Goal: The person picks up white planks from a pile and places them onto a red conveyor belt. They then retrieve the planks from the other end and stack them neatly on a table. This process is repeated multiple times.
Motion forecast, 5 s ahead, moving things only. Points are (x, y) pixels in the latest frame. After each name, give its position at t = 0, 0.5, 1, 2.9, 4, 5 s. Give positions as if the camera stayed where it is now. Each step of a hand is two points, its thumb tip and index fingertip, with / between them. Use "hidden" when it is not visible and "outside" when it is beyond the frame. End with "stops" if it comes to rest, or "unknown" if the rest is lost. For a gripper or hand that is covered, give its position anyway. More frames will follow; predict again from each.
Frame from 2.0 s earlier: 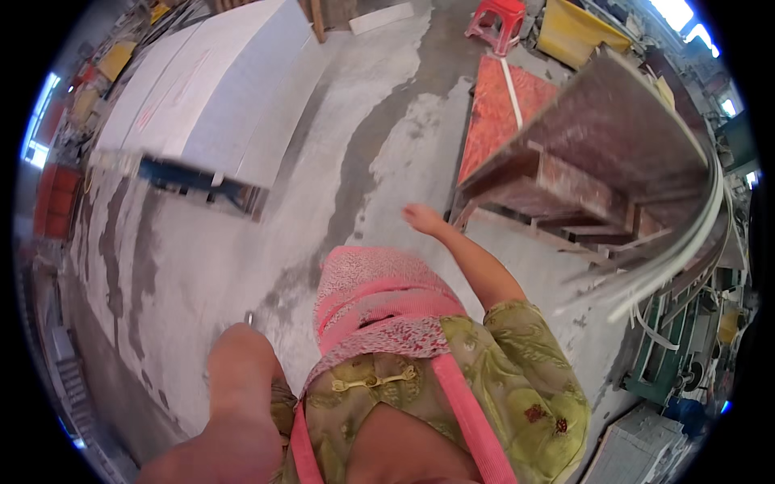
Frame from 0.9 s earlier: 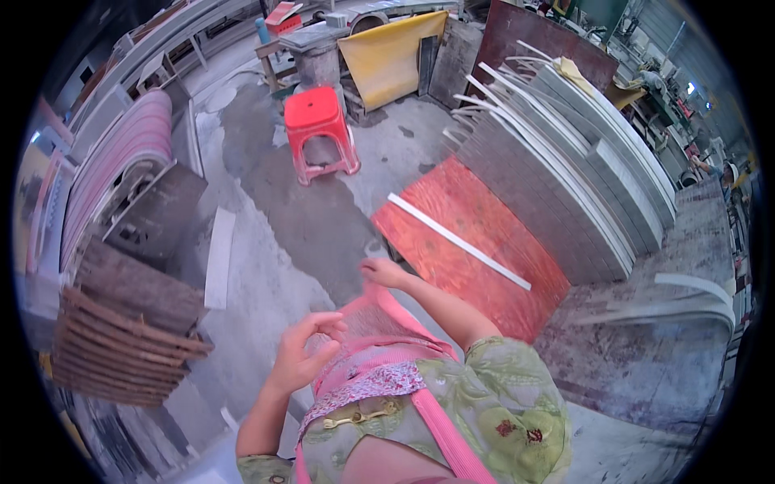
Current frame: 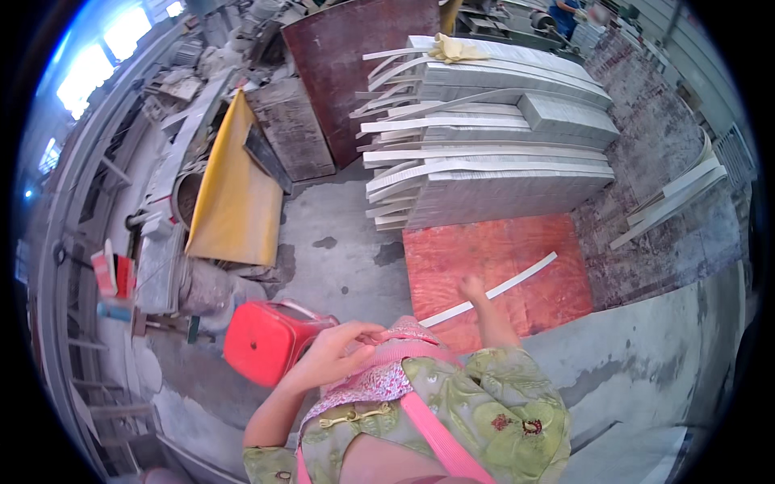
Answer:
left hand: (367, 351)/(376, 331) (311, 100)/(321, 100) (346, 28)/(351, 28) (398, 17)/(398, 11) (444, 21)/(442, 20) (258, 67)/(259, 66)
right hand: (459, 277)/(460, 277) (425, 32)/(431, 32) outside outside (463, 53)/(455, 60) (271, 33)/(270, 41)

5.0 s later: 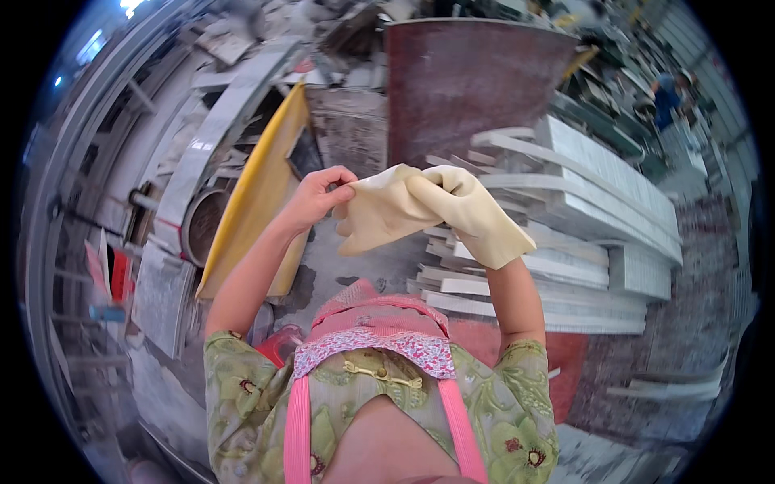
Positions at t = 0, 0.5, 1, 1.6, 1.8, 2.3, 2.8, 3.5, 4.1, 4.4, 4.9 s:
stack of white marble tiles: hidden hidden (168, 258) (168, 258) (168, 258) (168, 258) (168, 258) (160, 260) (164, 270) (163, 250) (173, 213)
single white marble tile: hidden hidden hidden hidden hidden hidden (175, 210) (175, 210) (167, 197) (170, 195) (168, 169)
left hand: (350, 196)/(354, 194) (197, 243)/(198, 234) (175, 229)/(177, 222) (145, 155)/(145, 153) (142, 162)/(140, 170) (151, 169)/(155, 167) (146, 220)/(130, 249) (144, 250)/(134, 267) (125, 267)/(132, 272) (119, 246)/(126, 251) (127, 217)/(127, 195)
right hand: (413, 183)/(404, 201) (197, 233)/(212, 248) (166, 213)/(178, 210) (152, 184)/(161, 177) (150, 199)/(160, 192) (164, 224)/(175, 220) (151, 204)/(156, 207) (144, 213)/(144, 197) (147, 214)/(149, 202) (142, 199)/(149, 196) (142, 169)/(147, 167)

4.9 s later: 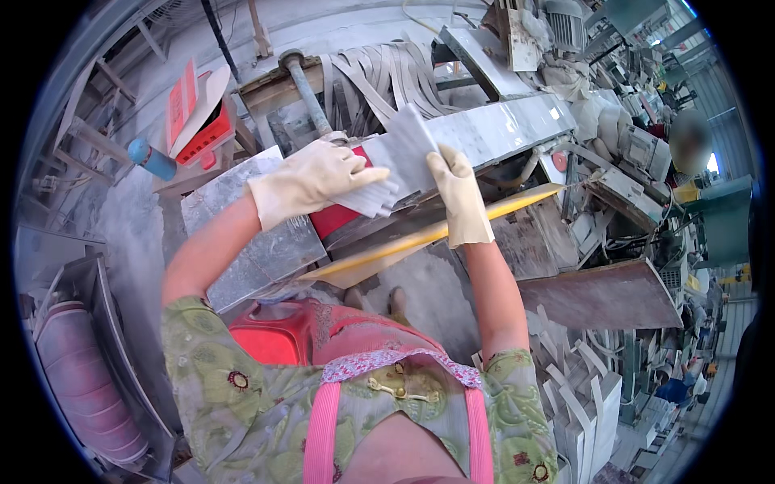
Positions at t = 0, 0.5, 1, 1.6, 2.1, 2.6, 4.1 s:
stack of white marble tiles: (367, 194) (362, 175) (345, 168) (334, 169) (335, 159) (340, 175) (371, 173)
single white marble tile: (413, 145) (378, 149) hidden hidden hidden hidden hidden
left hand: (342, 188)/(376, 165) (342, 152)/(363, 119) (371, 151)/(374, 144) (402, 157)/(377, 155) (398, 168)/(370, 171) (367, 172)/(353, 163) (408, 155)/(413, 129)
right hand: (429, 156)/(425, 148) (386, 146)/(384, 146) (387, 163)/(387, 163) (420, 160)/(414, 165) (431, 180)/(421, 169) (406, 192)/(411, 162) (448, 145)/(468, 128)

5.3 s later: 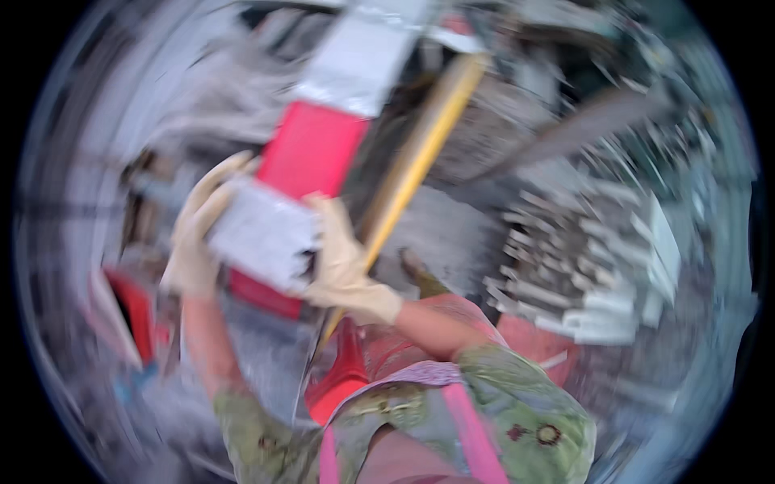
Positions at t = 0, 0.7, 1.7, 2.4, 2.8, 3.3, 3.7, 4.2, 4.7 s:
stack of white marble tiles: (264, 235) (294, 180) (602, 364) (651, 332) (659, 303) (658, 288) (662, 285) (661, 280) (659, 279)
left hand: (229, 191)/(244, 157) (261, 178)/(249, 161) (613, 346)/(600, 354) (666, 325)/(654, 321) (673, 301)/(663, 298) (676, 284)/(667, 280) (656, 287)/(656, 282) (648, 280)/(650, 275) (649, 280)/(651, 274)
right hand: (292, 286)/(321, 193) (332, 227)/(346, 126) (617, 375)/(604, 363) (655, 342)/(647, 333) (662, 314)/(654, 304) (653, 304)/(644, 299) (667, 302)/(666, 300) (664, 286)/(664, 284) (661, 281)/(662, 280)

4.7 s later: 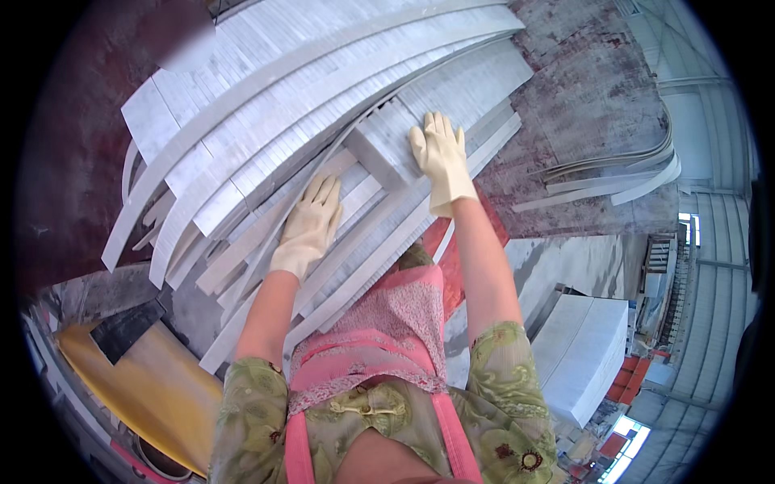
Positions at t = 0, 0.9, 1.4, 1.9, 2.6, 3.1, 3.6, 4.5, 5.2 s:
stack of white marble tiles: (390, 143) (399, 139) (412, 145) (394, 129) (396, 129) (391, 133) (376, 135) (383, 152) (383, 156)
left hand: (336, 206)/(336, 181) (311, 166)/(332, 157) (323, 165)/(329, 159) (308, 156)/(316, 152) (391, 137)/(371, 130) (368, 144)/(357, 135) (309, 214)/(309, 186) (291, 229)/(291, 206) (287, 238)/(285, 216)
right hand: (409, 131)/(429, 110) (391, 146)/(420, 119) (480, 166)/(462, 164) (432, 143)/(434, 142) (395, 162)/(440, 118) (403, 157)/(435, 117) (378, 106)/(402, 88) (384, 114)/(399, 100) (392, 154)/(416, 133)

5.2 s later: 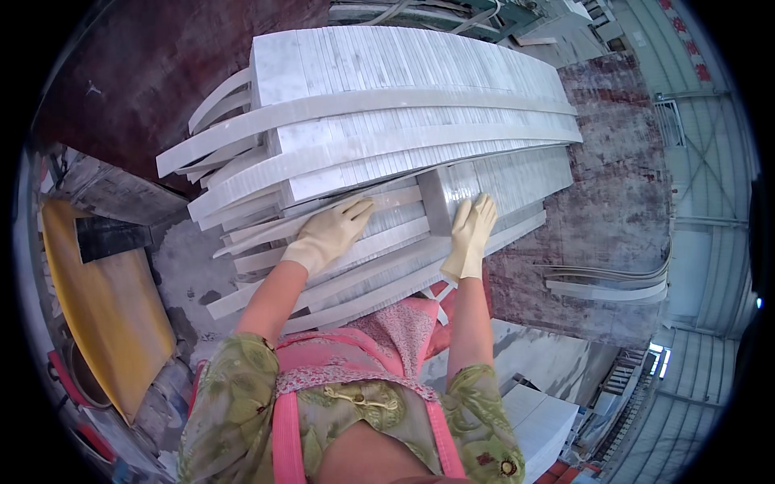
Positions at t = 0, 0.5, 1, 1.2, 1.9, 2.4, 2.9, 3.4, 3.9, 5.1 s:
left hand: (362, 227)/(370, 209) (364, 231)/(371, 213) (362, 233)/(370, 216) (360, 233)/(368, 215) (365, 230)/(374, 211) (387, 228)/(398, 207) (396, 227)/(408, 208) (407, 236)/(418, 218) (421, 224)/(429, 207) (404, 219)/(414, 201)
right hand: (465, 201)/(486, 194) (464, 205)/(481, 199) (463, 206)/(483, 197) (449, 206)/(472, 192) (474, 224)/(491, 213) (468, 246)/(483, 241) (488, 230)/(496, 221) (514, 278)/(500, 268) (520, 211)/(507, 216) (528, 232)/(512, 218)

